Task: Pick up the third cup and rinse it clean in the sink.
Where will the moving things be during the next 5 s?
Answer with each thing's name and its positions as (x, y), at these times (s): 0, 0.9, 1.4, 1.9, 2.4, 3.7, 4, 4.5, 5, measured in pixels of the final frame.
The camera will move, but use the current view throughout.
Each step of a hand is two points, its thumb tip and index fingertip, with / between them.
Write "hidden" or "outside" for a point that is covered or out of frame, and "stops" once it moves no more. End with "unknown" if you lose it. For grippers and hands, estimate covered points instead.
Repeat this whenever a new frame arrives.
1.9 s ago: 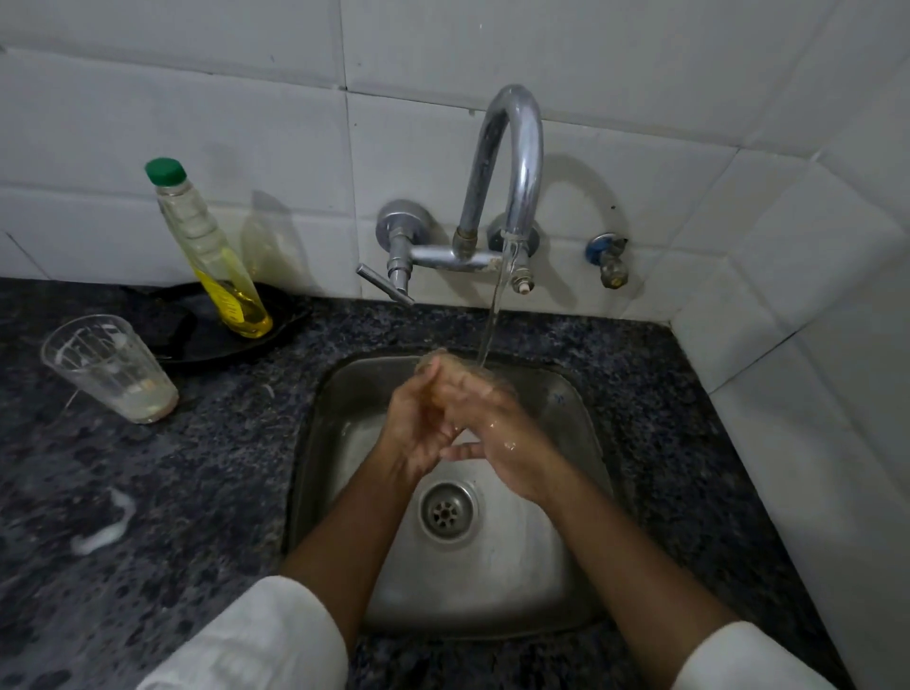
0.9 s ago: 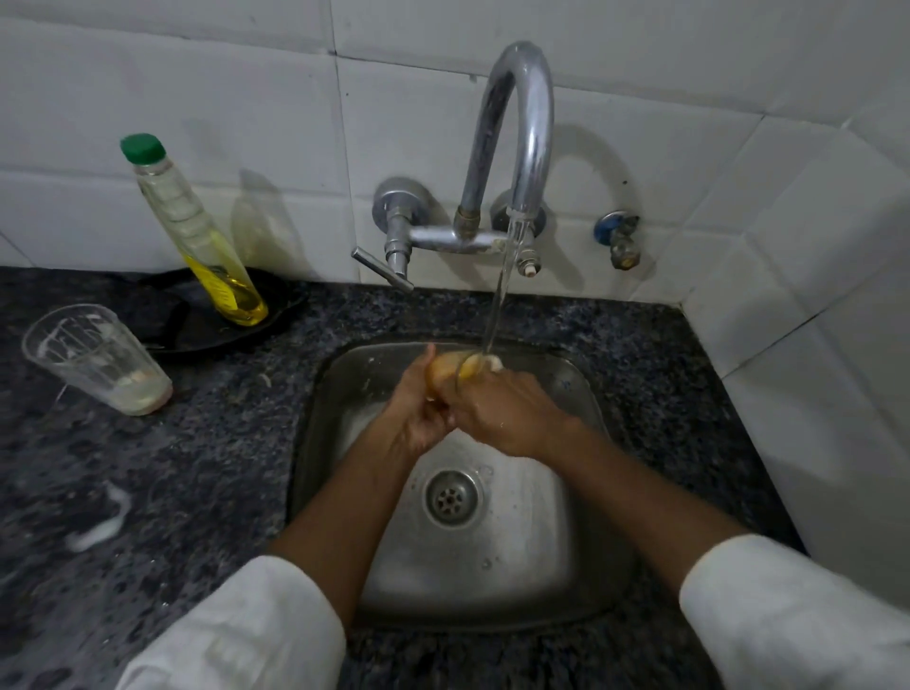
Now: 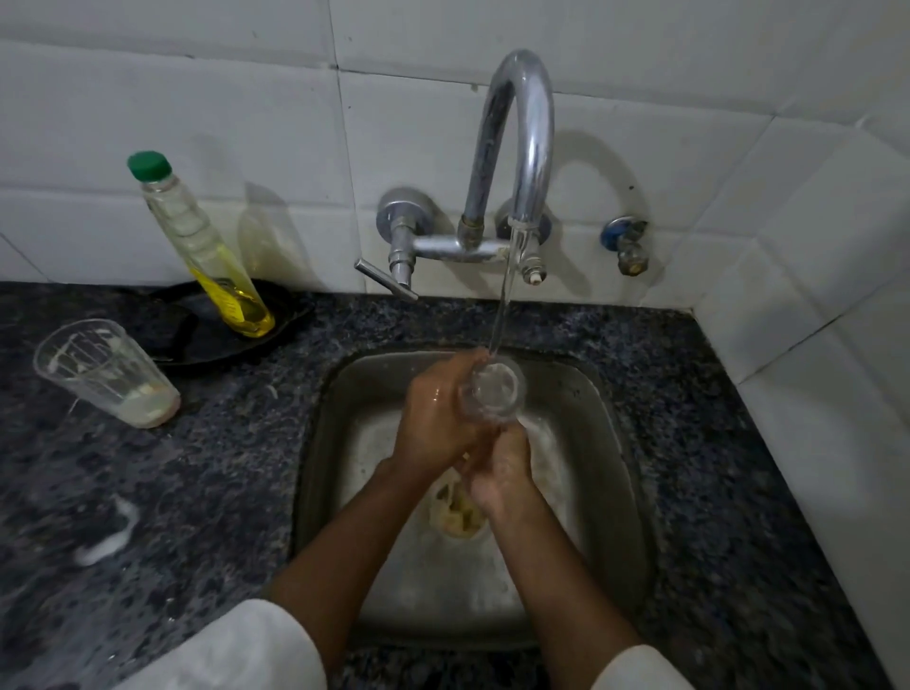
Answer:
clear drinking glass: (489, 397) (470, 387) (467, 382) (469, 378) (489, 388) (487, 376) (482, 380) (489, 399) (486, 376)
left hand: (512, 417)/(492, 357) (447, 363)/(489, 377) (451, 350)/(483, 375) (451, 360)/(486, 373) (516, 379)/(474, 357) (512, 414)/(481, 372) (500, 418)/(468, 376) (483, 425)/(467, 362) (513, 394)/(480, 357)
right hand: (486, 408)/(462, 398) (457, 400)/(449, 401) (479, 410)/(477, 406) (451, 396)/(445, 398) (487, 382)/(456, 389) (498, 356)/(492, 371) (491, 358)/(486, 377) (500, 354)/(487, 381) (494, 413)/(477, 415)

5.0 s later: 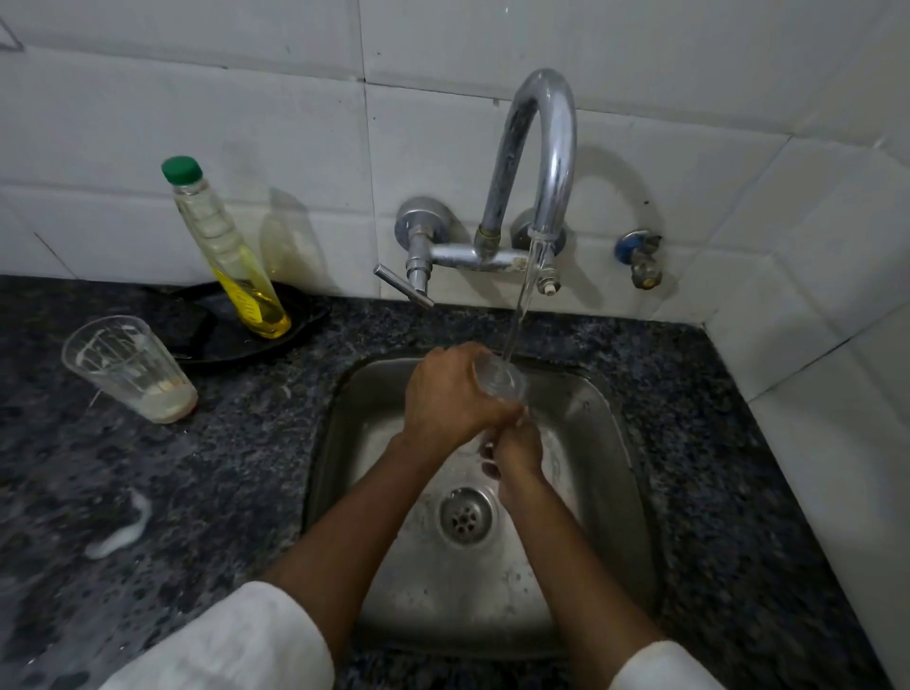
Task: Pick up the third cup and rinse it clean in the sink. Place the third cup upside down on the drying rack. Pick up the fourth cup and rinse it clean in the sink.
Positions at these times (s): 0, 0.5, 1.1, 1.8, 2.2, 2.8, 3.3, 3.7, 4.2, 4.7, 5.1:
clear drinking glass: (498, 384) (452, 436) (443, 433) outside outside outside outside outside outside outside hidden
clear ribbed drinking glass: (132, 371) (132, 371) (132, 371) (132, 371) (132, 371) (132, 371) (132, 371) (132, 371) (130, 370) (207, 379) (474, 435)
metal tap lever handle: (404, 286) (406, 289) (418, 285) (418, 285) (418, 285) (418, 285) (418, 285) (418, 285) (418, 285) (418, 285) (421, 278)
left hand: (525, 403)/(493, 365) (442, 319)/(391, 286) (387, 380)/(397, 376) outside outside outside outside outside outside/(4, 335) (111, 303)/(113, 291) (411, 293)/(395, 287)
right hand: (504, 421)/(488, 422) (408, 451)/(448, 409) (399, 456)/(439, 408) outside outside outside outside outside (86, 408)/(167, 333) (144, 399)/(202, 353) (428, 448)/(483, 410)

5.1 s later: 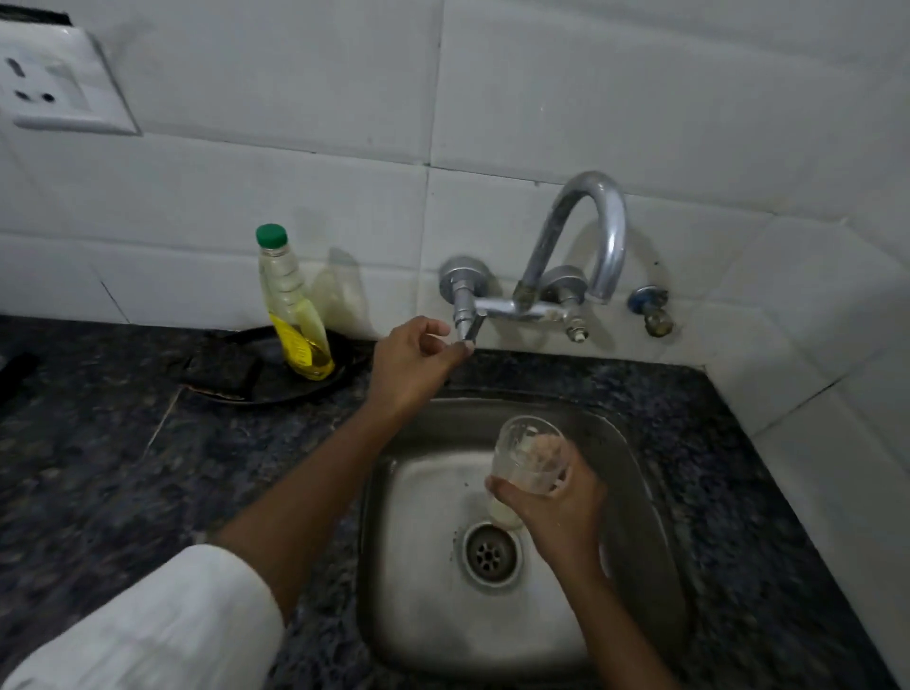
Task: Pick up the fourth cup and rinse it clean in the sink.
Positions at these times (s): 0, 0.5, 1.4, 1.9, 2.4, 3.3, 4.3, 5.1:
clear ribbed drinking glass: (523, 469) (547, 450) (539, 434) (531, 425) (527, 421) (519, 419) (544, 421) (523, 412)
metal tap lever handle: (473, 329) (458, 328) stops
left hand: (469, 342)/(451, 336) (475, 321)/(472, 343) (510, 421)/(546, 433) (508, 396)/(526, 420) (510, 394)/(539, 416) (498, 392)/(526, 407) (587, 447)/(544, 385) (497, 395)/(537, 408)
right hand: (487, 482)/(530, 446) (516, 464)/(549, 430) (514, 428)/(549, 411) (524, 438)/(512, 439) (502, 451)/(489, 441) (521, 459)/(491, 434) (550, 432)/(514, 425) (511, 420)/(501, 423)

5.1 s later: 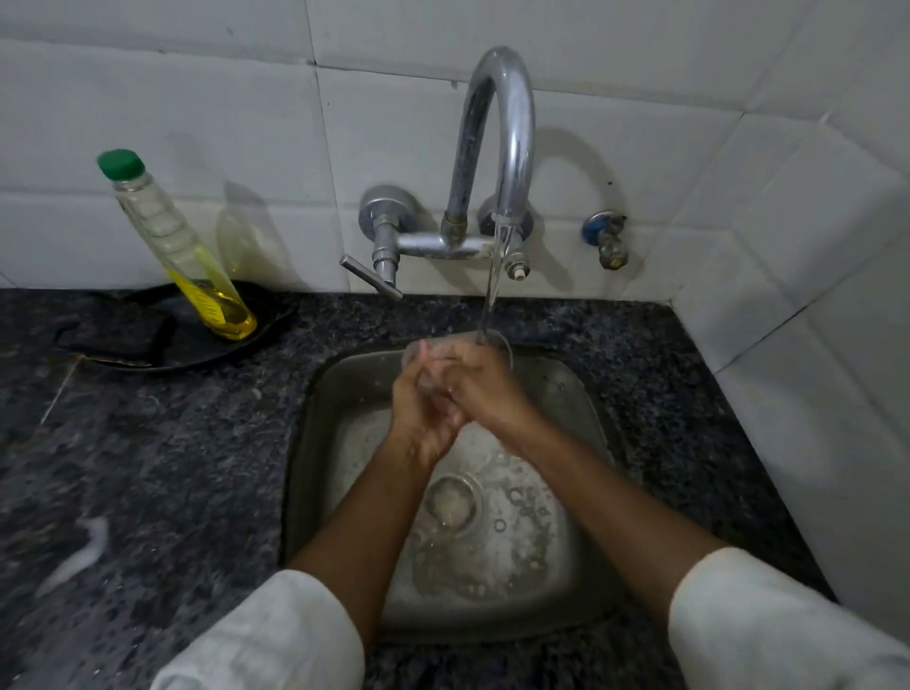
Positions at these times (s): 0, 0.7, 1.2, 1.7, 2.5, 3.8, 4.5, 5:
clear ribbed drinking glass: (458, 361) (458, 375) (450, 373) (488, 360) (458, 386) (466, 394) (466, 390) (466, 408)
left hand: (430, 344)/(476, 357) (435, 337)/(473, 364) (435, 352)/(465, 363) (521, 388)/(481, 337) (414, 379)/(471, 390) (491, 404)/(506, 374) (486, 402)/(497, 372) (490, 425)/(476, 372)
right hand: (441, 371)/(431, 376) (449, 412)/(435, 401) (448, 369)/(441, 369) (496, 390)/(478, 379) (462, 388)/(470, 382) (479, 338)/(478, 360) (481, 339)/(476, 358) (476, 369)/(451, 360)

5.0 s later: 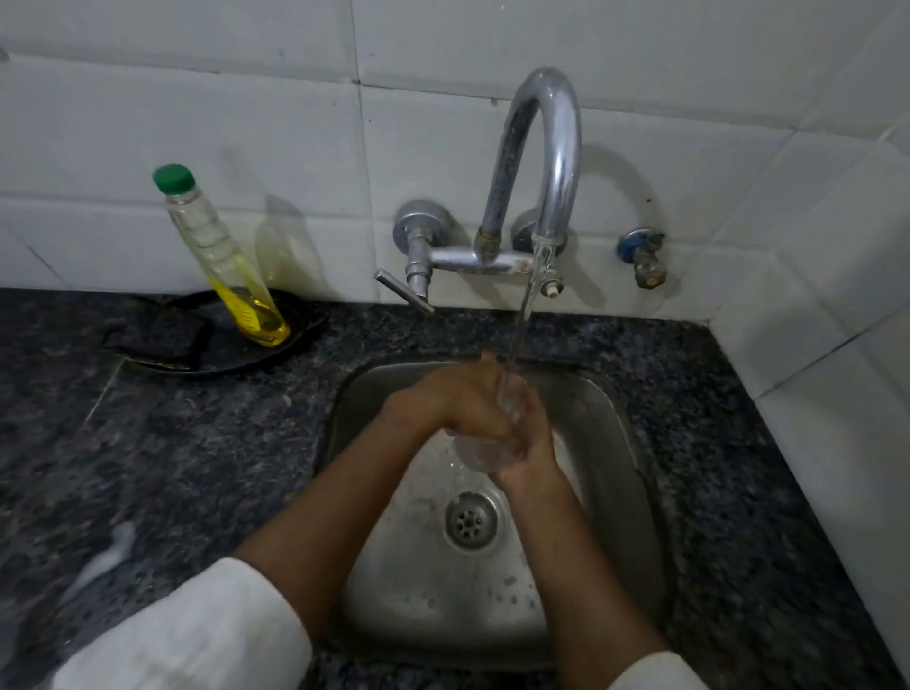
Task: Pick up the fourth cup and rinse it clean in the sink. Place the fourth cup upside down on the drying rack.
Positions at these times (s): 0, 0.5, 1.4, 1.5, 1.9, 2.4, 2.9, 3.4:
clear ribbed drinking glass: (493, 424) (482, 434) (409, 481) (414, 489) (274, 484) outside outside outside
left hand: (519, 444)/(505, 388) (441, 292)/(431, 250) (436, 492)/(431, 441) (454, 499)/(443, 452) (111, 464)/(133, 424) outside outside outside
right hand: (504, 384)/(479, 375) (502, 410)/(487, 411) (416, 508)/(433, 445) (377, 531)/(416, 459) (220, 500)/(272, 437) outside outside outside

